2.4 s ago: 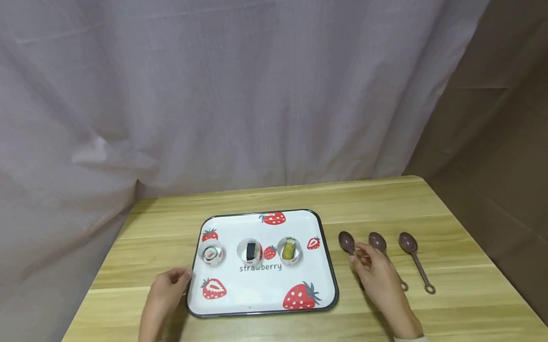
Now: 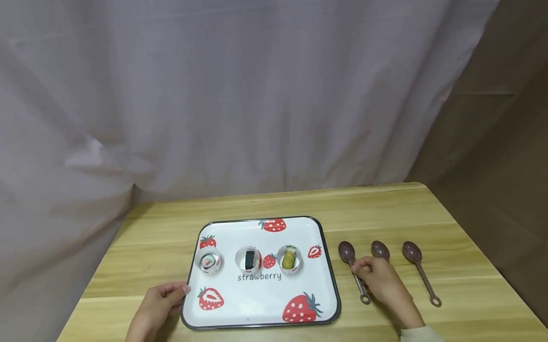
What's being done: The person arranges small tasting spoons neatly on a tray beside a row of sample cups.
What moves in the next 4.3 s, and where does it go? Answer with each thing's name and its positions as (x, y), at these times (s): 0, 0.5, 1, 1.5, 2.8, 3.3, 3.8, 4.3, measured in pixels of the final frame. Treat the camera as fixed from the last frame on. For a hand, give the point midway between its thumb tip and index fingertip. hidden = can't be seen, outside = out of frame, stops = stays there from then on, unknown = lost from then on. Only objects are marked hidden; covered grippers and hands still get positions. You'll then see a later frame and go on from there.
brown plastic spoon: (353, 267) (351, 265) (348, 266) (350, 265) (335, 254) (328, 253) (321, 250) (313, 248)
right hand: (362, 267) (360, 265) (358, 265) (359, 265) (343, 255) (337, 253) (329, 250) (321, 248)

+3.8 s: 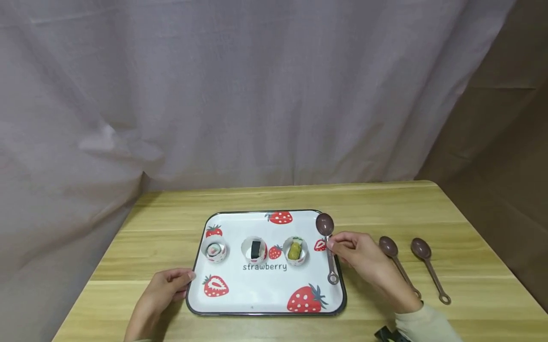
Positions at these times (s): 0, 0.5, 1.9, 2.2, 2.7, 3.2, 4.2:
brown plastic spoon: (328, 242) (320, 240) (296, 232) (288, 229) (273, 232) (262, 240) (240, 248)
right hand: (335, 243) (327, 240) (306, 232) (297, 230) (283, 233) (271, 241) (248, 252)

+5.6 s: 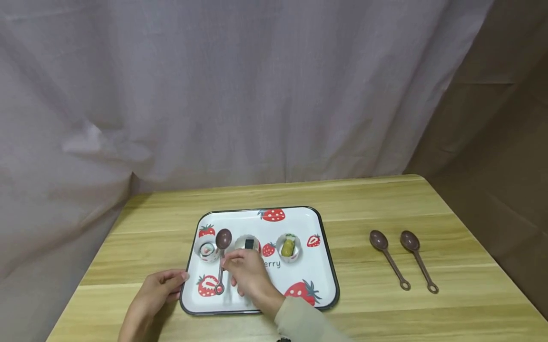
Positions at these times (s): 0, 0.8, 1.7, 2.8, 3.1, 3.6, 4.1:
right hand: (231, 261) (230, 257) (232, 255) (227, 265) (225, 281) (223, 288) (233, 280)

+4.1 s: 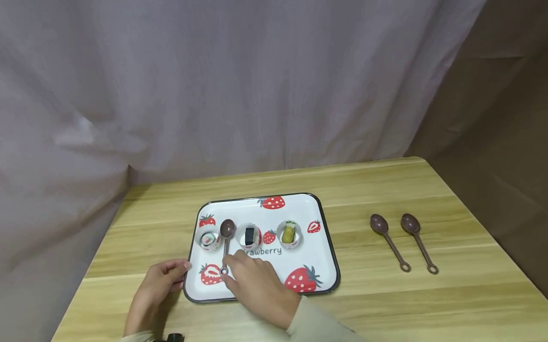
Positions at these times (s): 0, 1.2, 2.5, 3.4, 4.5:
brown plastic spoon: (389, 239) (389, 239) (388, 243) (382, 237) (362, 230)
right hand: (235, 269) (410, 251) (403, 263) (399, 254) (375, 257)

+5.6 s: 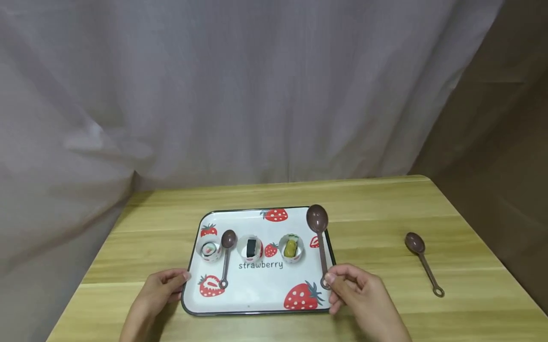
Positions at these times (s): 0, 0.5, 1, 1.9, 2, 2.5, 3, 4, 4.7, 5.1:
brown plastic spoon: (321, 242) (320, 241) (315, 244) (277, 254) (274, 255) (271, 254) stops
right hand: (334, 274) (331, 273) (326, 275) (292, 282) (290, 281) (284, 277) (284, 274) (282, 276) stops

